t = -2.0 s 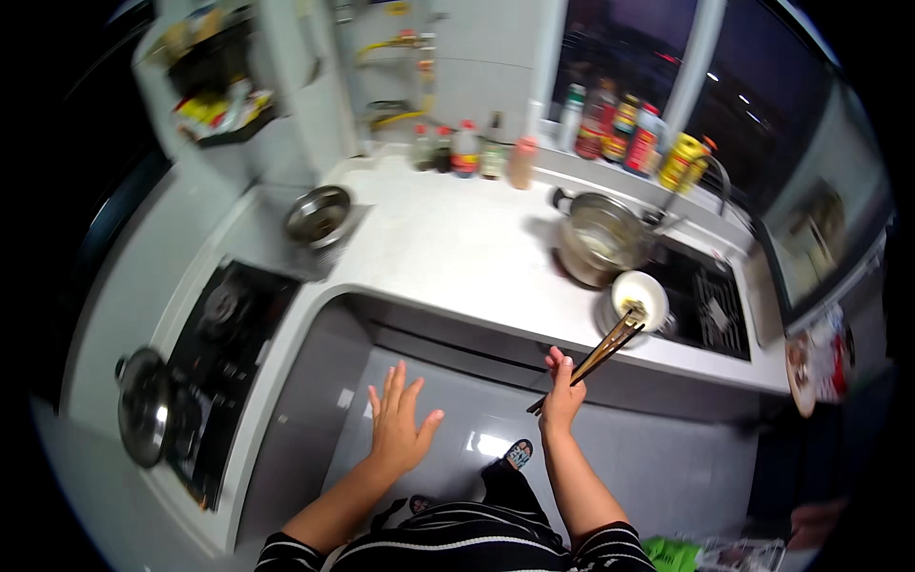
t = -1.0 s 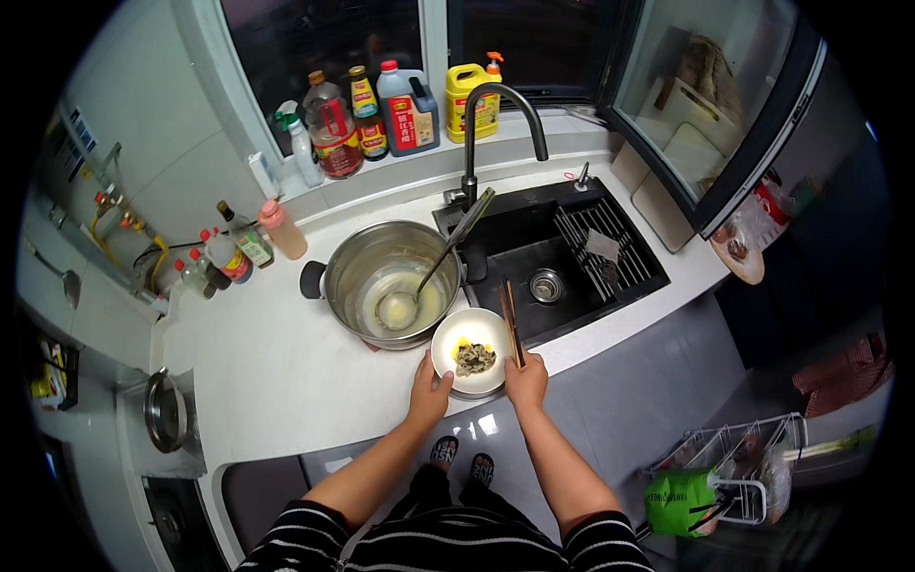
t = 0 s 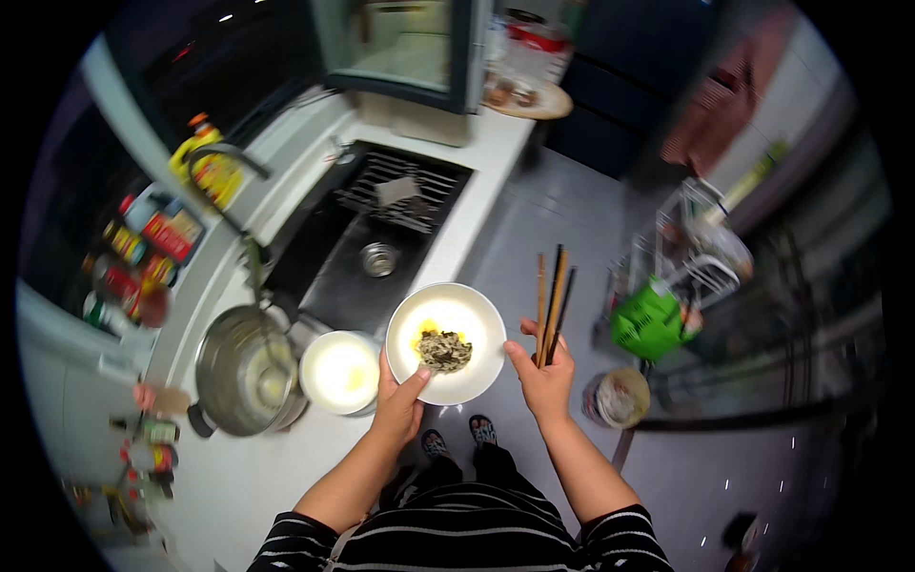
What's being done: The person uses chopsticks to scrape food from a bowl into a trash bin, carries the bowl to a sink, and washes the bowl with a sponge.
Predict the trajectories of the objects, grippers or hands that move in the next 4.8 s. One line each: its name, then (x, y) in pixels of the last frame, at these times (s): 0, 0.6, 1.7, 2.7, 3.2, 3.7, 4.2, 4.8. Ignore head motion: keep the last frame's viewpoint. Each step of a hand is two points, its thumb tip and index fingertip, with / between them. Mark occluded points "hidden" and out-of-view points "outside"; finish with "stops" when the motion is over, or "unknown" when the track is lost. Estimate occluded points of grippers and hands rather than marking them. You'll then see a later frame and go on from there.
bunch of chopsticks: (552, 310) (630, 375) (660, 400) (630, 399) (637, 412) (627, 421) stops
white ceramic bowl: (445, 343) (666, 390) (678, 402) (643, 395) (642, 393) (667, 387) stops
left hand: (430, 371)/(406, 334) (622, 394)/(603, 370) (652, 406)/(648, 389) (626, 404)/(621, 386) (622, 398)/(614, 383) (641, 399)/(637, 379) stops
right hand: (505, 350)/(515, 330) (617, 416)/(625, 402) (646, 408)/(651, 414) (618, 408)/(622, 412) (627, 417)/(628, 420) (625, 431)/(622, 443) stops

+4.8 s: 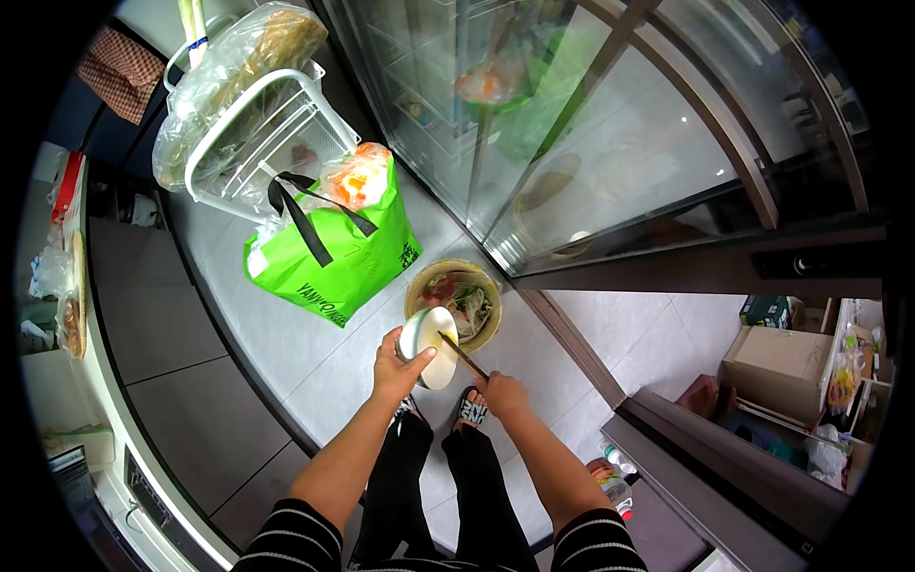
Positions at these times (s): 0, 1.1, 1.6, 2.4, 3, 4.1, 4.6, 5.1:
bunch of chopsticks: (466, 359) (227, 460) (161, 568) outside outside (183, 554) (208, 508) (199, 509)
white ceramic bowl: (429, 346) (200, 523) outside outside outside outside (230, 544) (219, 565)
stack of white bowls: hidden outside outside hidden hidden outside (240, 544) hidden
left hand: (431, 351)/(402, 332) (206, 522)/(223, 485) outside outside outside outside (239, 553)/(245, 544) outside
right hand: (473, 380)/(492, 386) (256, 505)/(270, 504) outside outside outside (197, 562)/(206, 561) (213, 516)/(223, 516) (205, 518)/(211, 510)

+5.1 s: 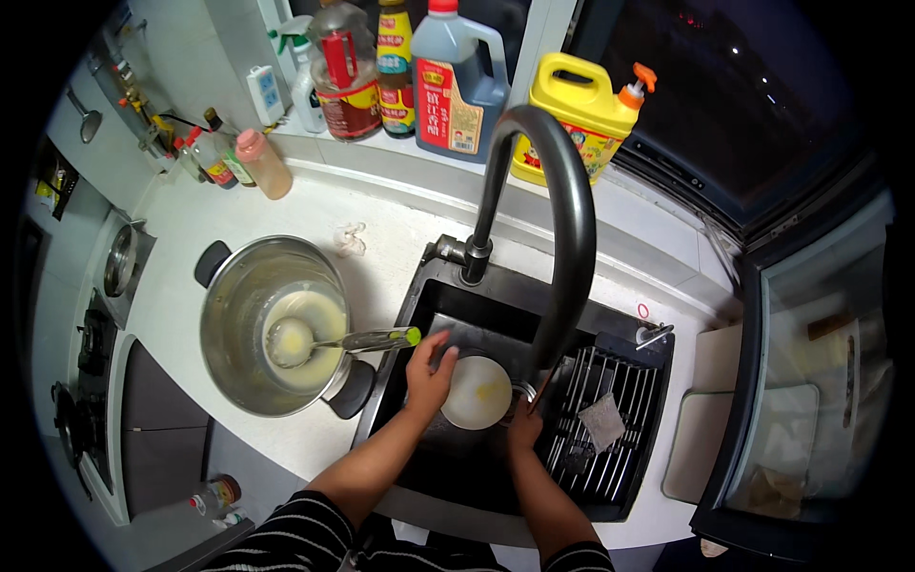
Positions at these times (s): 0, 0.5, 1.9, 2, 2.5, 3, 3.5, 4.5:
bunch of chopsticks: (536, 398) (496, 395) (484, 392) (480, 397) (469, 407) stops
steel pot with black handles: (277, 326) (277, 326) (277, 326) (277, 326) (265, 301) (268, 292) stops
left hand: (454, 350)/(446, 333) (427, 252)/(413, 233) (485, 414)/(485, 423) (480, 409)/(477, 424) (398, 347)/(393, 353) (425, 275)/(408, 237) (429, 256)/(425, 245) (446, 346)/(413, 314)
right hand: (522, 396)/(517, 407) (474, 409)/(471, 419) (486, 386)/(478, 400) (482, 386)/(472, 393) (477, 384)/(469, 384) stops

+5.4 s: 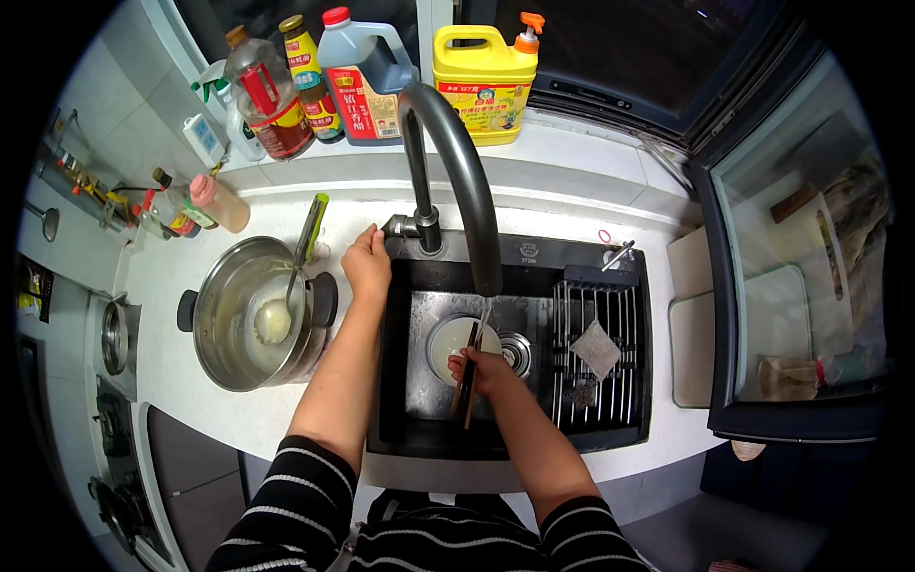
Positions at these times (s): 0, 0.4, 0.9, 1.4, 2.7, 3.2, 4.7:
bunch of chopsticks: (467, 375) (467, 373) (466, 369) (465, 361) (461, 339) (448, 353) (444, 369)
gray dish sponge: (595, 349) (595, 349) (595, 349) (595, 349) (563, 359) (468, 332) (471, 341)
left hand: (381, 232)/(373, 225) (380, 232)/(378, 228) (377, 231)/(377, 227) (446, 343)/(434, 360) (461, 359)/(467, 375) (457, 372)/(453, 391) (429, 373)/(436, 402)
right hand: (469, 348)/(460, 352) (468, 345)/(459, 349) (467, 342)/(459, 346) (465, 331)/(457, 336) (560, 348)/(564, 348) (461, 322)/(455, 328) (475, 322)/(465, 324)

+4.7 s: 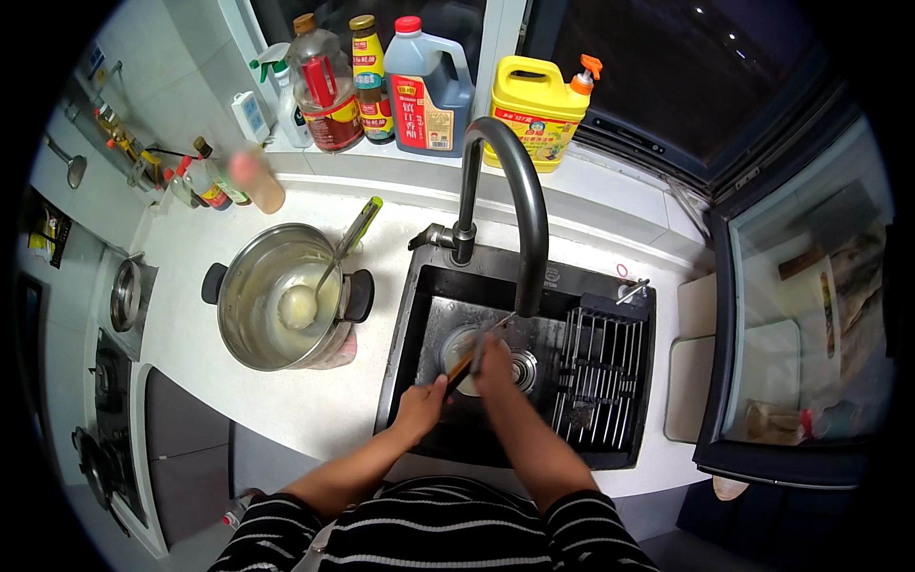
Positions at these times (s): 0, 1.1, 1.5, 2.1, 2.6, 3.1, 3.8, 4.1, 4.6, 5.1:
bunch of chopsticks: (457, 375) (378, 295) (367, 322) stops
white ceramic bowl: (475, 360) (475, 360) (478, 364) (476, 367) (473, 365) (470, 370) (468, 365) (465, 367) (464, 376) (481, 356)
gray dish sponge: (483, 352) (480, 364) (479, 381) (475, 381) (472, 382) (465, 392) (445, 387) (465, 390) (473, 401) (530, 339)
left hand: (442, 376)/(443, 405) (376, 309)/(370, 290) (440, 375)/(431, 340) (465, 357)/(449, 367) (454, 355)/(454, 346) (452, 364)/(454, 355) (443, 365)/(440, 350) (443, 368)/(445, 346) (442, 358)/(451, 361) (444, 316)/(462, 334)
right hand: (489, 334)/(479, 335) (479, 380)/(486, 360) (473, 392)/(477, 387) (467, 390)/(472, 375) (483, 398)/(474, 382) (477, 411)/(470, 397) (434, 397)/(440, 380) (478, 404)/(471, 390) (485, 414)/(479, 400) (523, 348)/(522, 339)

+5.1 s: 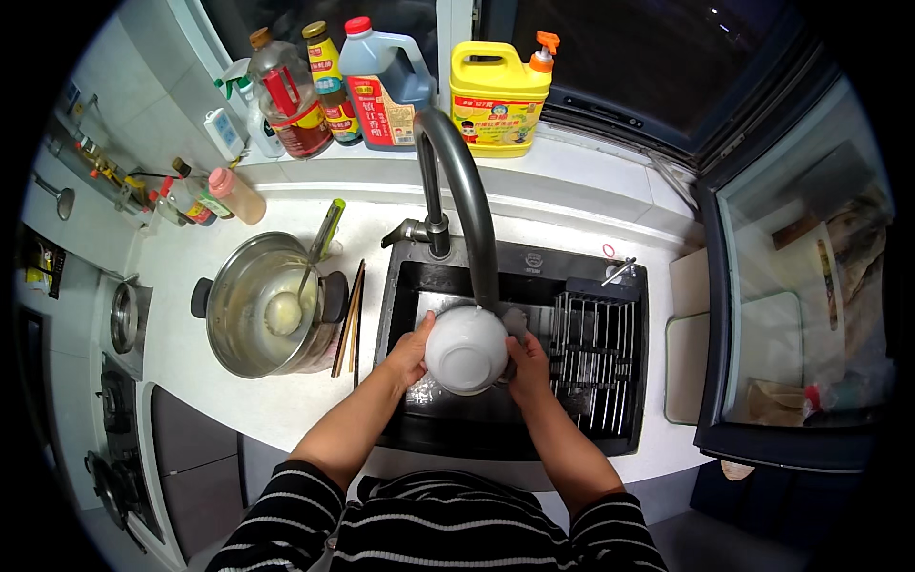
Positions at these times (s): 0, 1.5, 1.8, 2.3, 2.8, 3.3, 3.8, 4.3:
white ceramic bowl: (466, 349) (458, 315) (464, 333) (465, 320) (470, 347) (455, 331) (462, 350) (458, 333)
gray dish sponge: (515, 329) (490, 320) (494, 317) (499, 313) (478, 322) (456, 331) (492, 336) (476, 346)
left hand: (427, 311)/(448, 328) (454, 314)/(461, 310) (459, 333)/(465, 326) (448, 318)/(458, 311) (449, 315)/(459, 327) (422, 316)/(447, 316) (442, 331)/(451, 338) (445, 330)/(458, 328)
right hand: (509, 338)/(508, 329) (477, 339)/(497, 312) (492, 328)/(492, 322) (487, 337)/(501, 313) (483, 295)/(477, 296) (455, 345)/(468, 312) (488, 339)/(490, 338) (473, 348)/(476, 323)

